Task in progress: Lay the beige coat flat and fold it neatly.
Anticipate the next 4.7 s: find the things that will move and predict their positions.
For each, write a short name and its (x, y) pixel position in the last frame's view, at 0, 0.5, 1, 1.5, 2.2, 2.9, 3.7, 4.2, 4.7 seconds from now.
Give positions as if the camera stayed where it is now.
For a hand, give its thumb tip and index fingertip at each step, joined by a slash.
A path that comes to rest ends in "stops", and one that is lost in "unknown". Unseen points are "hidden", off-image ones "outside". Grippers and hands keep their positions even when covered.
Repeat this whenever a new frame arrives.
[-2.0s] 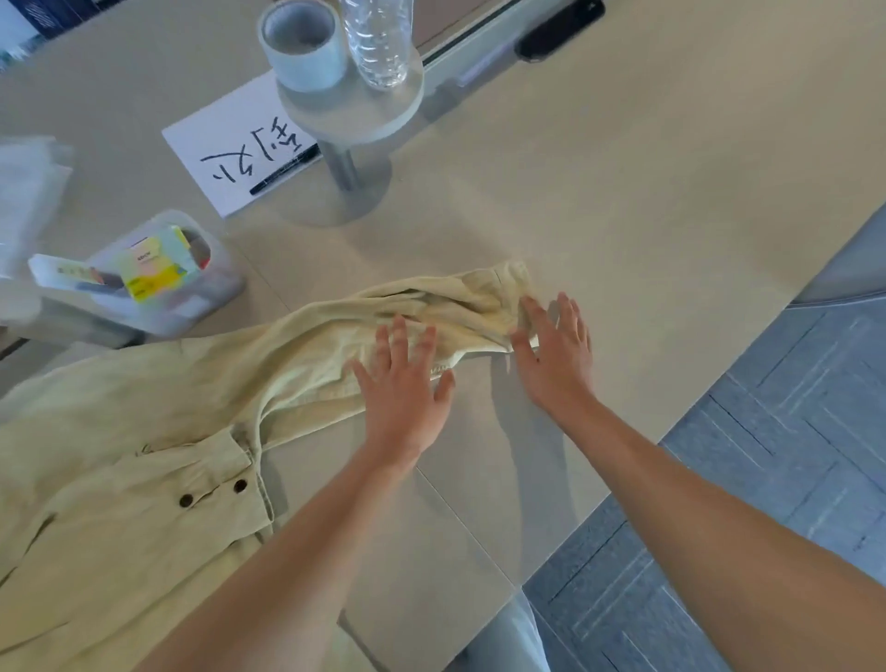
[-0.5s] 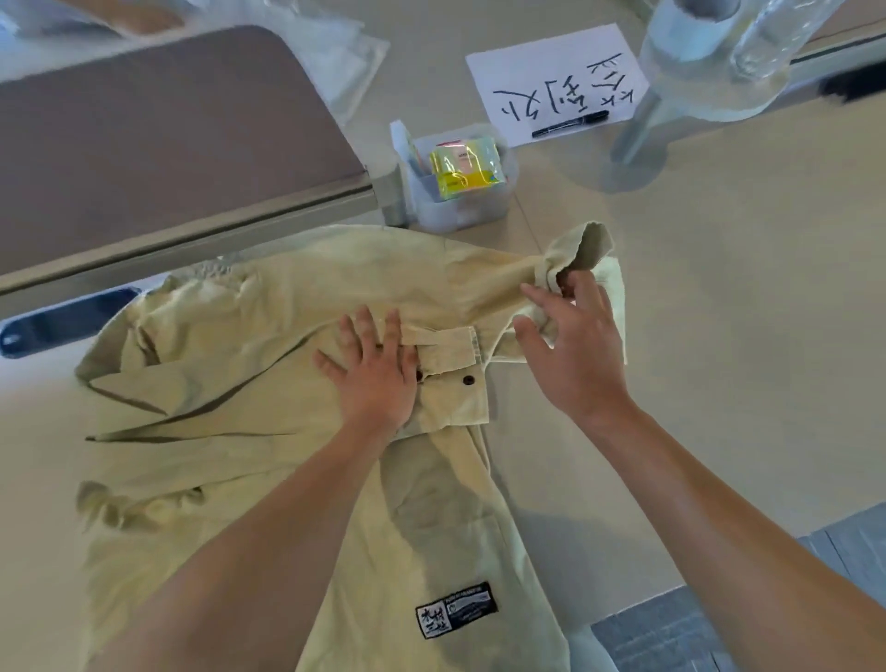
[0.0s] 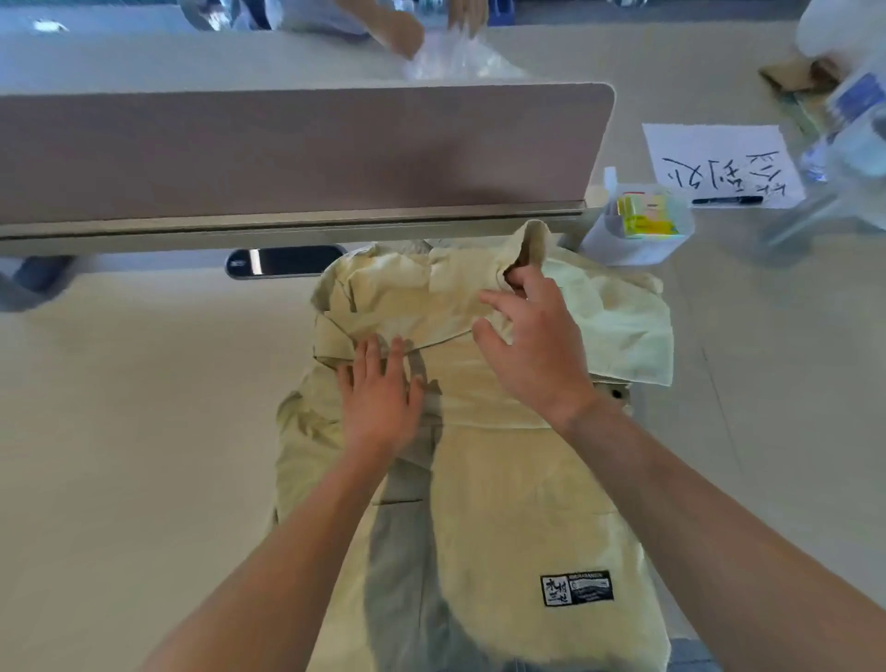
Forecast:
beige coat: (464, 450) (425, 457) (462, 437) (462, 436) (461, 430) (452, 455) (459, 488) (486, 635) (492, 577)
left hand: (414, 371)/(393, 336) (260, 380)/(243, 351) (431, 368)/(416, 330) (416, 357)/(397, 325) (424, 359)/(396, 323) (345, 640)/(329, 583) (315, 668)/(319, 637) outside outside/(311, 656)
right hand: (479, 319)/(482, 295) (337, 389)/(332, 370) (515, 365)/(536, 331) (516, 336)/(540, 303) (509, 336)/(542, 299) (555, 624)/(570, 579) (603, 660)/(594, 653) outside (718, 661)/(693, 660)

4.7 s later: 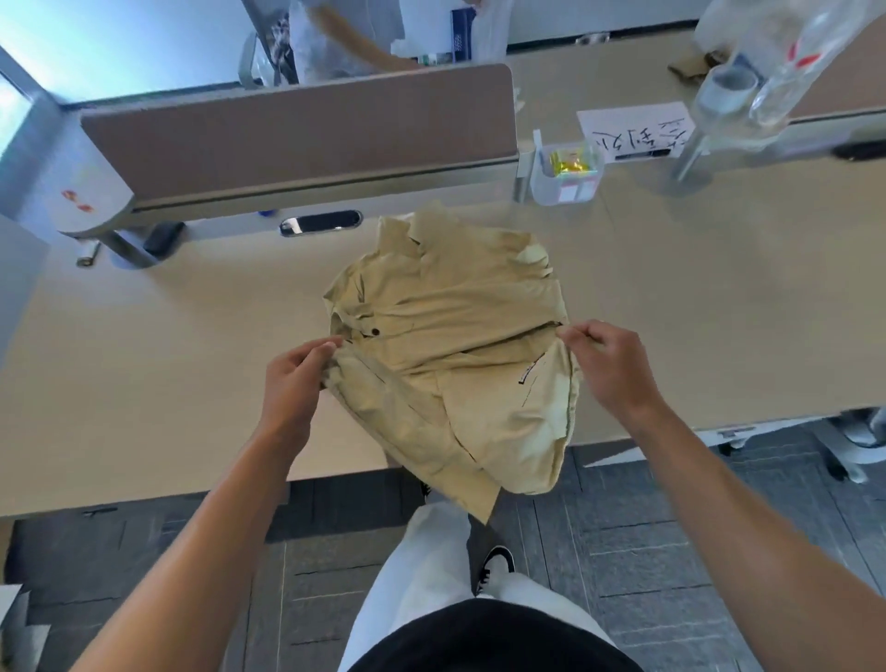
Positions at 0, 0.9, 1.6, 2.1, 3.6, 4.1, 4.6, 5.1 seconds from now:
beige coat: (454, 346) (449, 279) (451, 289) (458, 297) (490, 301) (488, 300) (528, 304) (522, 284)
left hand: (329, 350)/(344, 346) (426, 262)/(411, 242) (458, 274)/(445, 251) (476, 283)/(460, 261) (516, 297)/(501, 274) (516, 298)/(501, 275) (535, 306)/(524, 280) (538, 303)/(527, 278)
right hand: (565, 329)/(559, 343) (481, 262)/(498, 247) (494, 276)/(507, 254) (514, 282)/(531, 258) (583, 299)/(629, 287) (578, 300)/(611, 276) (628, 307)/(658, 276) (595, 265)/(619, 218)

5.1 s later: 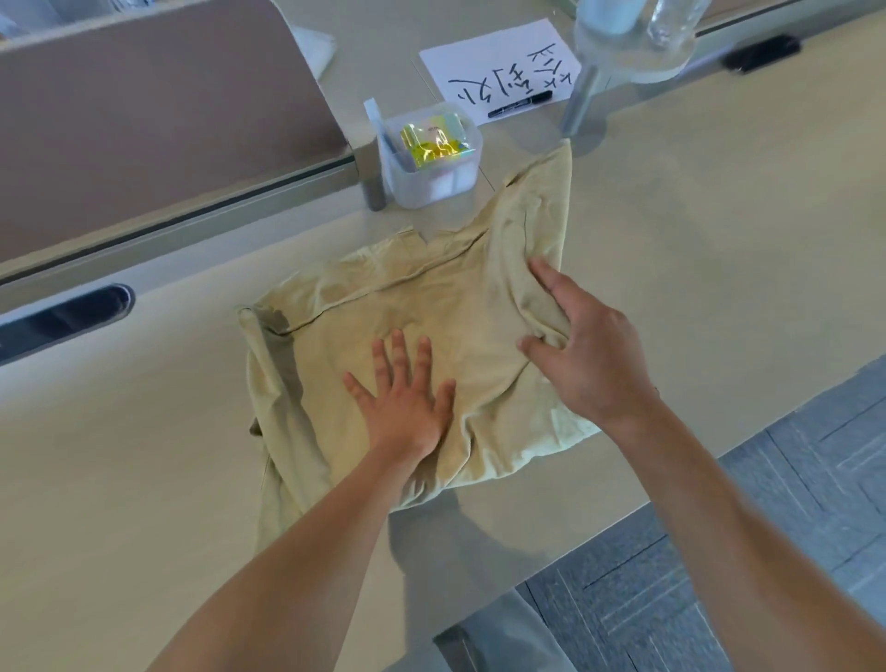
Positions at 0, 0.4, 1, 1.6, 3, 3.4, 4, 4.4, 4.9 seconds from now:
beige coat: (415, 353) (288, 406) (314, 381) (340, 395) (391, 387) stops
left hand: (446, 376)/(420, 337) (227, 439)/(210, 399) (306, 425)/(293, 385) (335, 450)/(316, 405) (365, 404)/(322, 361) (351, 379)/(323, 335) (281, 428)/(220, 403) (268, 419)/(237, 386) (276, 425)/(250, 377)
right hand: (521, 339)/(538, 255) (313, 398)/(281, 304) (353, 470)/(394, 413) (349, 341)/(350, 297) (404, 367)/(429, 319) (379, 339)/(397, 295) (359, 400)/(370, 350) (358, 400)/(369, 352) (360, 395)/(387, 346)

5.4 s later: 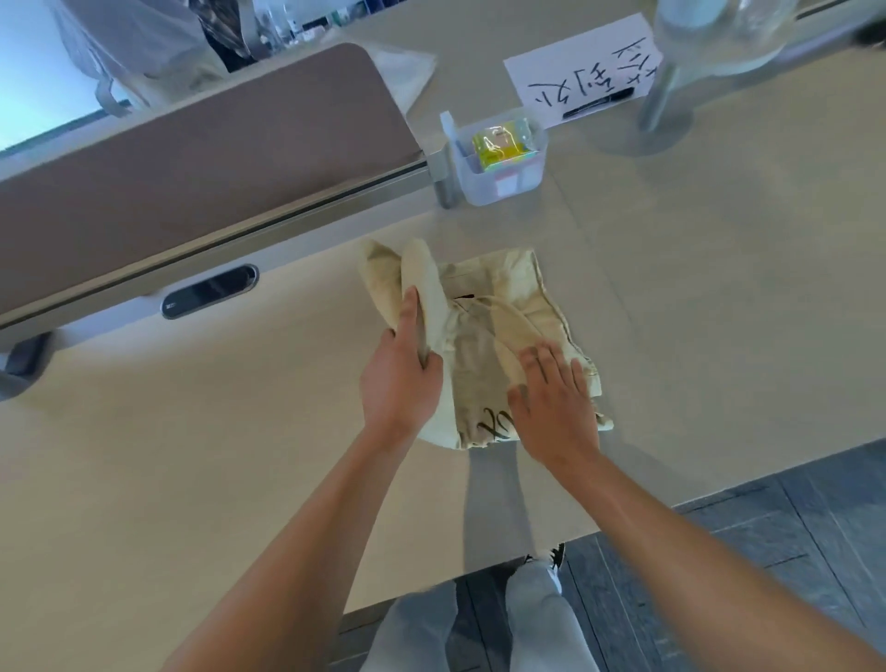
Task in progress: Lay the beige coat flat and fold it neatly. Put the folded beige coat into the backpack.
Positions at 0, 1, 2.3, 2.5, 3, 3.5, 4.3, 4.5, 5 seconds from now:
beige coat: (478, 346) (520, 347) (512, 345) (514, 349) (574, 389) outside hidden hidden hidden
left hand: (426, 352)/(403, 285) (520, 293)/(522, 264) (484, 332)/(452, 333) (489, 350)/(470, 350) (548, 400)/(531, 357) outside unknown
right hand: (520, 385)/(528, 354) (542, 351)/(562, 318) (540, 334)/(575, 331) (529, 348)/(570, 341) (582, 404)/(595, 402) outside unknown

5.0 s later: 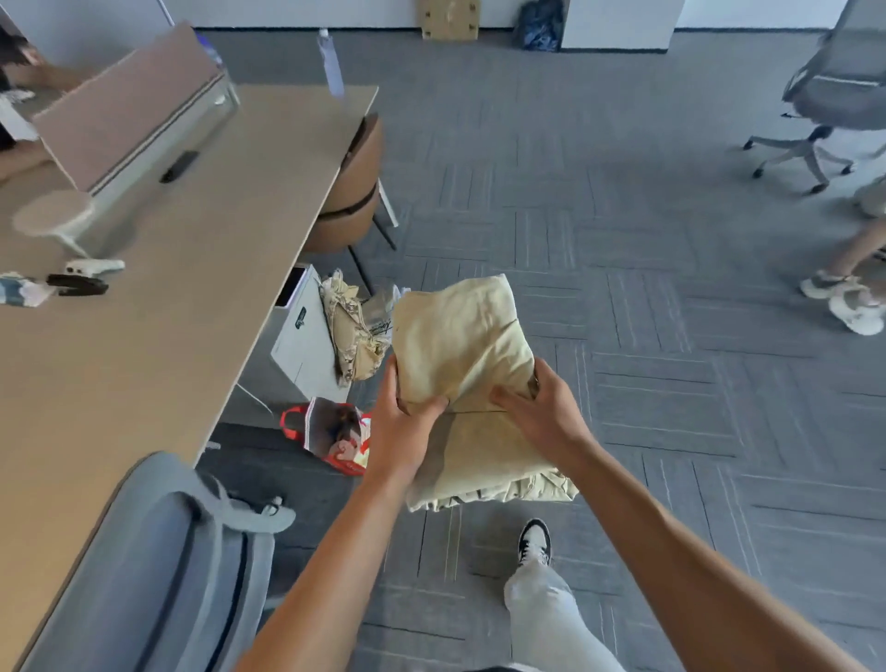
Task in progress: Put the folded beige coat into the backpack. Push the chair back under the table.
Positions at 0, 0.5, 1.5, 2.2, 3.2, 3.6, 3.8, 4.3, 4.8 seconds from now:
beige coat: (468, 392) (448, 240) (428, 256) (388, 309) (383, 313) (385, 311) (385, 314) (385, 316) (401, 322)
left hand: (445, 398)/(409, 353) (442, 221)/(404, 208) (421, 231)/(397, 247) (390, 306)/(374, 318) (372, 305)/(368, 316) (379, 295)/(364, 303) (379, 301)/(364, 307) (375, 306)/(363, 311) (384, 253)/(379, 264)
right hand: (492, 395)/(507, 386) (461, 206)/(468, 201) (425, 221)/(425, 218) (385, 294)/(380, 293) (361, 303)/(349, 306) (380, 292)/(366, 293) (380, 294)/(367, 296) (376, 295)/(365, 298) (379, 227)/(374, 234)

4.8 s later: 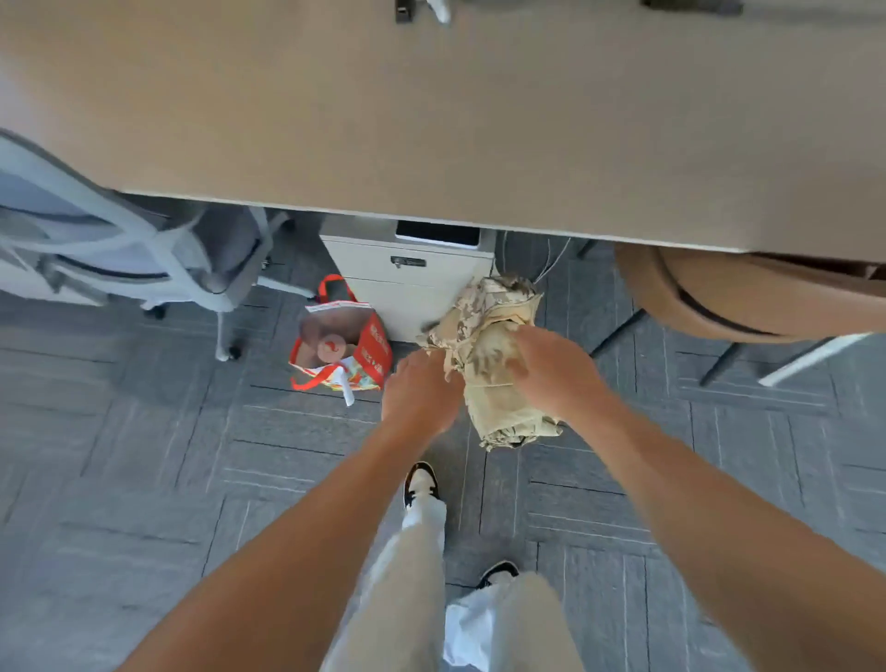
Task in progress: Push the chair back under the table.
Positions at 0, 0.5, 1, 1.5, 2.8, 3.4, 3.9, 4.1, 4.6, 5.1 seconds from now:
left hand: (453, 374)/(445, 368) outside outside outside outside outside outside outside outside outside
right hand: (513, 357)/(509, 349) outside outside outside outside outside outside outside outside outside

